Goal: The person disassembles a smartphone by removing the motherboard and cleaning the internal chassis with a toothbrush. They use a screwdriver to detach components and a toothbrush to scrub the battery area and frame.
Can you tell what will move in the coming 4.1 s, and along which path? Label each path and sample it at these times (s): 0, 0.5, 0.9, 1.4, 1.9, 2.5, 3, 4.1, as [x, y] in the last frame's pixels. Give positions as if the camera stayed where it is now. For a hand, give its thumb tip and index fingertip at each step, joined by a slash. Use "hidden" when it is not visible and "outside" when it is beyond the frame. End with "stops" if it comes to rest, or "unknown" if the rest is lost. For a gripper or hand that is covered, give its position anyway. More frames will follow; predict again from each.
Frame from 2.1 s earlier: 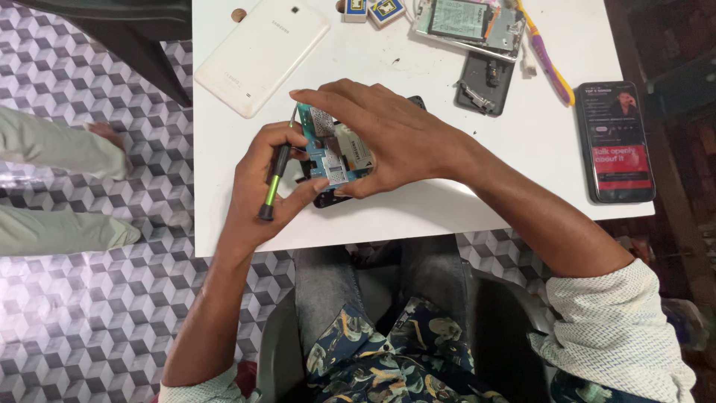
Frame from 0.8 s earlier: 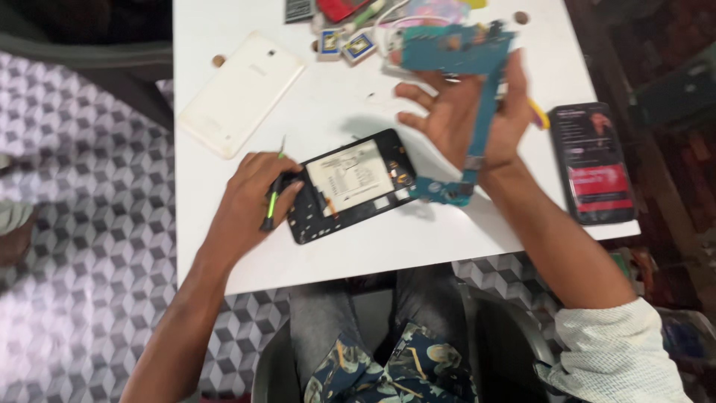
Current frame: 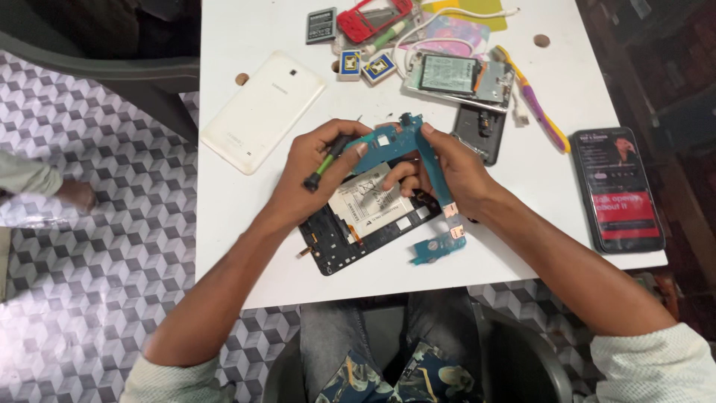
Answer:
blue U-shaped motherboard: [431, 168] [381, 100] [363, 88] [349, 93] [366, 103] stops
black and green screwdriver: [327, 162] [270, 143] [250, 142] [266, 145] [303, 162] [291, 195] [271, 226] [279, 235]
black tablet chassis with white battery: [369, 213] [369, 213] [369, 213] [369, 213] [371, 209] [374, 202] [371, 200] [379, 195]
left hand: [361, 148]/[366, 135] [300, 112]/[301, 102] [280, 109]/[274, 103] [297, 123]/[290, 118] [323, 143]/[315, 149] [330, 208]/[316, 167] [300, 208]/[308, 191] [298, 209]/[302, 186]
right hand: [426, 123]/[384, 135] [437, 134]/[428, 125] [454, 111]/[447, 107] [433, 155]/[433, 124] [434, 234]/[405, 146] [435, 230]/[402, 136] [428, 228]/[397, 140] [437, 188]/[416, 128]

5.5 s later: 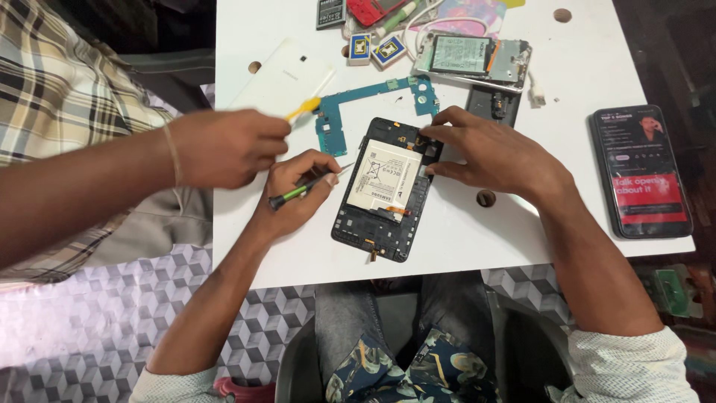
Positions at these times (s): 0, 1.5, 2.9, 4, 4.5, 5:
blue U-shaped motherboard: [371, 91] [366, 90] [414, 128] [402, 137] [403, 141] [399, 143]
black and green screwdriver: [302, 189] [283, 136] stops
yellow and purple toothbrush: [285, 120] [308, 130] [285, 102] [277, 165] [320, 203] [312, 202]
left hand: [334, 179]/[336, 171] [285, 159]/[280, 153] [297, 130]/[296, 98] [304, 157]/[301, 157] [330, 203]/[342, 181] [325, 198]/[338, 181]
right hand: [434, 172]/[428, 131] [386, 92]/[382, 77] [423, 137]/[431, 123] [417, 141]/[422, 138] [415, 148]/[427, 133] [416, 149]/[428, 135]

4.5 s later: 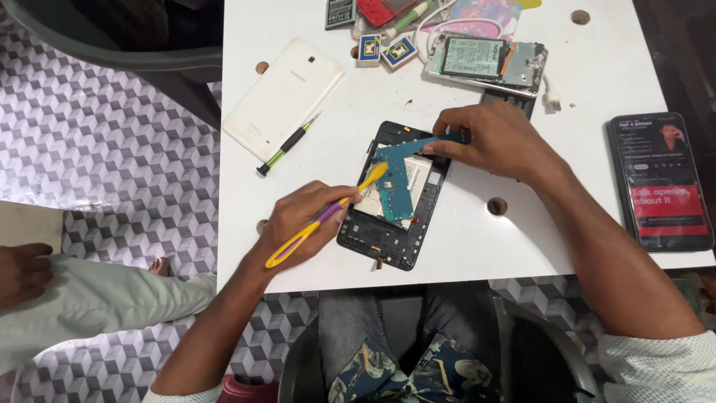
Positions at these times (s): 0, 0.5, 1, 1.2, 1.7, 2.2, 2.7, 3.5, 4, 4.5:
yellow and purple toothbrush: [330, 210] [321, 207] [327, 224] [323, 222] [315, 221] [321, 226] [329, 227] [330, 199] [332, 209] [338, 203]
left hand: [340, 210]/[354, 187] [335, 204]/[348, 186] [345, 220]/[359, 207] [338, 218]/[355, 203] [332, 218]/[349, 210] [341, 227]/[357, 215] [346, 228]/[363, 216] [345, 200]/[362, 189] [348, 203]/[365, 192] [348, 202]/[363, 185]

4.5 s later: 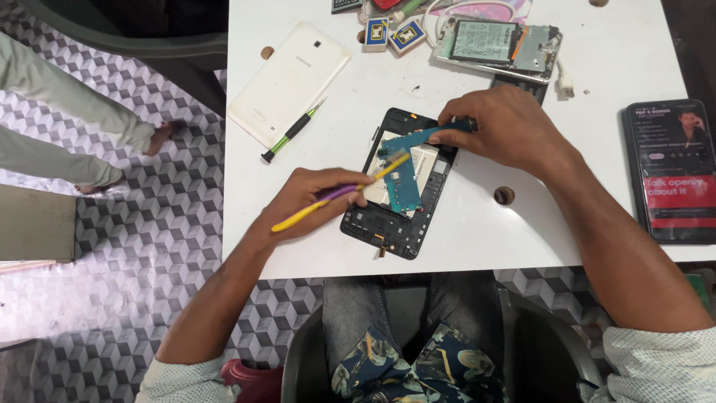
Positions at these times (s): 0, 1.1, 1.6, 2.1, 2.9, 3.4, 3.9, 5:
blue U-shaped motherboard: [416, 139] [423, 120] [419, 127] [417, 133] stops
yellow and purple toothbrush: [341, 191] [347, 192] [337, 164] [331, 161] [341, 155] [340, 160] [339, 181] [342, 162]
left hand: [351, 191]/[366, 173] [343, 181]/[360, 157] [343, 185]/[346, 143] [328, 175]/[339, 150] [327, 180]/[339, 155] [331, 184]/[346, 163] [322, 195]/[338, 181] [327, 181]/[345, 158]
right hand: [437, 142]/[445, 124] [441, 125]/[445, 116] [438, 132]/[445, 123] [441, 142]/[434, 124] [438, 142]/[426, 123] stops

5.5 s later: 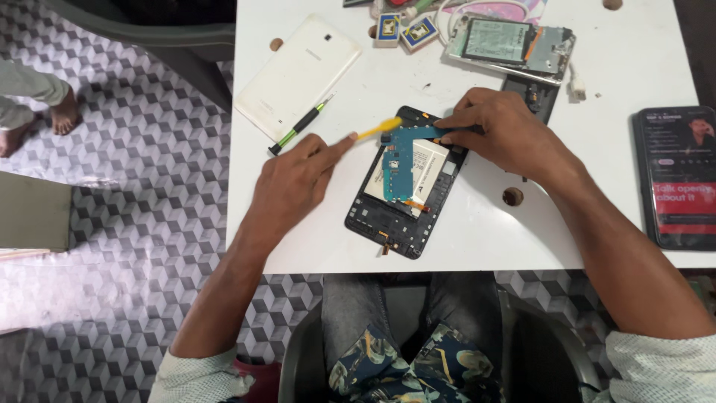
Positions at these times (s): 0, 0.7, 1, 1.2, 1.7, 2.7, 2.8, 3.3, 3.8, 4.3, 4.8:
blue U-shaped motherboard: [422, 132] [423, 129] [428, 109] [415, 124] [416, 130] [411, 126] stops
yellow and purple toothbrush: [350, 139] [347, 135] [342, 126] [356, 141] [351, 142] [380, 149] [398, 164] [401, 166] [403, 173] [351, 126] [386, 148]
left hand: [332, 166]/[350, 138] [329, 164]/[350, 133] [332, 156]/[343, 113] [350, 160]/[359, 121] [342, 158]/[356, 124] [353, 180]/[376, 144] [366, 194]/[394, 158] [370, 196]/[396, 158] [371, 196]/[397, 162] [342, 163]/[357, 127] [360, 176]/[381, 140]
right hand: [447, 139]/[437, 122] [440, 142]/[437, 120] [440, 133]/[445, 114] [438, 149]/[440, 117] [452, 182]/[480, 172] stops

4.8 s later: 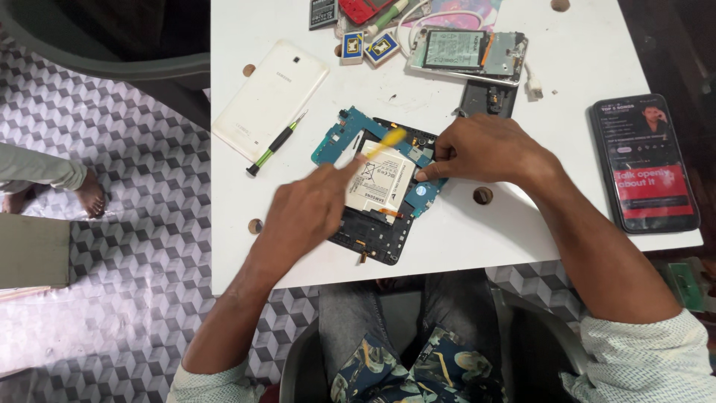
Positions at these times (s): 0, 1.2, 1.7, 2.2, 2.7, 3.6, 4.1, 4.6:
yellow and purple toothbrush: [360, 159] [375, 182] [374, 171] [332, 138] [323, 136] [328, 167] [303, 190] [286, 154]
left hand: [337, 186]/[354, 152] [344, 203]/[365, 173] [349, 200]/[367, 167] [317, 169]/[330, 134] [311, 165]/[323, 132] [316, 198]/[321, 165] [296, 211]/[302, 186] [283, 181]/[276, 153]
right hand: [425, 182]/[451, 173] [426, 183]/[454, 175] [427, 183]/[454, 175] [425, 181]/[452, 173] [424, 181]/[452, 175] [424, 180]/[453, 172] [422, 183]/[452, 176] [405, 130]/[426, 123]

